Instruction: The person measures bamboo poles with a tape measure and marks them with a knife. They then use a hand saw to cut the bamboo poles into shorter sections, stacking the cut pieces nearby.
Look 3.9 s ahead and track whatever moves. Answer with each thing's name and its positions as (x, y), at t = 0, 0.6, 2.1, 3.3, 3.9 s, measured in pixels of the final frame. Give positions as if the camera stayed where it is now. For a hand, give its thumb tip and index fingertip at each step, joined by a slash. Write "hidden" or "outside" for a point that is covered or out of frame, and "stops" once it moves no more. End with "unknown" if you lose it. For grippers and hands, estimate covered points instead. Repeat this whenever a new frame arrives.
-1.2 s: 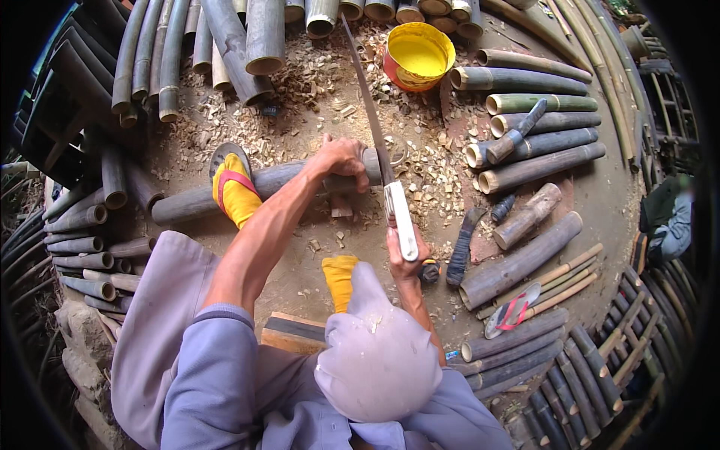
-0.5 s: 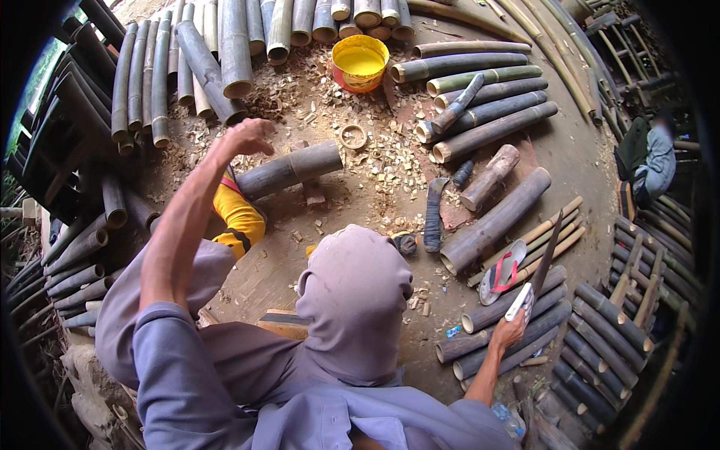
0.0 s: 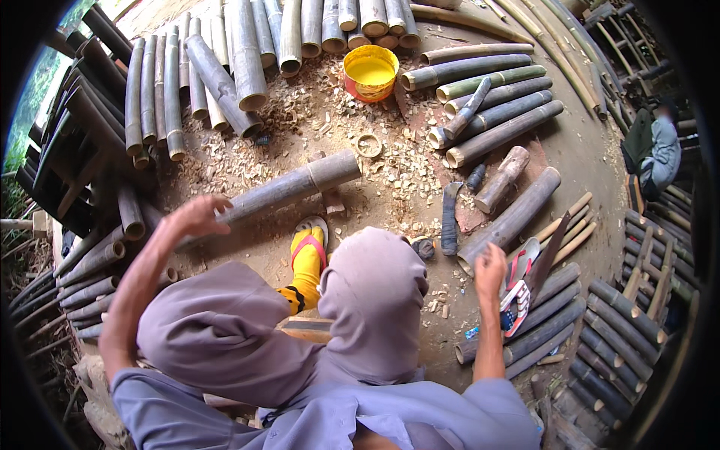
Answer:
gray bamboo pole: (264, 197) (264, 197) (526, 200) (530, 220) (530, 220)
small bamboo ring: (368, 145) (380, 154) hidden hidden hidden
thick dark bamboo pole: (246, 53) (246, 53) (246, 53) (226, 58) (258, 142)
left hand: (225, 233)/(226, 209) (281, 237)/(283, 236) (294, 223)/(293, 212) (267, 89)/(240, 96) (290, 233)/(294, 209)
right hand: (476, 257)/(481, 242) (379, 152)/(382, 155) (481, 277)/(501, 270) (454, 200)/(455, 187) (285, 164)/(293, 156)

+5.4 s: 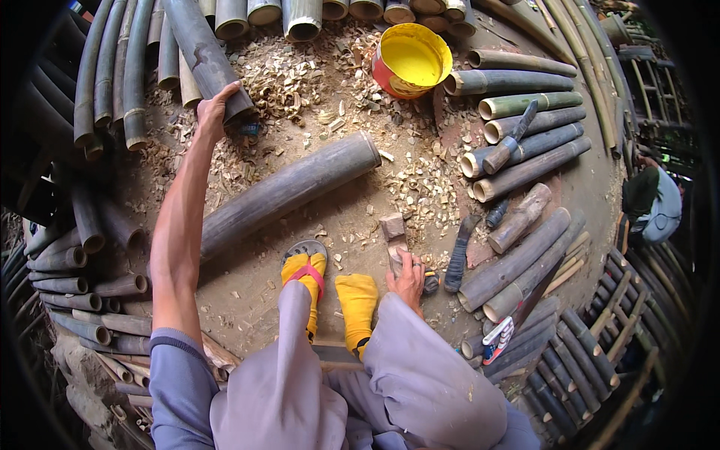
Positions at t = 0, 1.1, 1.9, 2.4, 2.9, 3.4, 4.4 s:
notched wooden support block: (396, 243) (398, 261) (398, 261) (398, 261) (398, 261) hidden hidden
bamboo pole with cut holes: (202, 51) (275, 246) (249, 268) (249, 264) (230, 272) (214, 285) (224, 273)
left hand: (238, 84)/(230, 95) (194, 287)/(167, 275) (216, 302)/(196, 280) (219, 297)/(197, 269) (217, 297)/(196, 270) (212, 290)/(192, 271) (209, 290)/(191, 272)
right hand: (392, 273)/(401, 250) (394, 200)/(405, 183) (394, 197)/(400, 192) (393, 197)/(400, 185) (318, 237)/(286, 180) (321, 233)/(288, 180) (316, 237)/(285, 183)

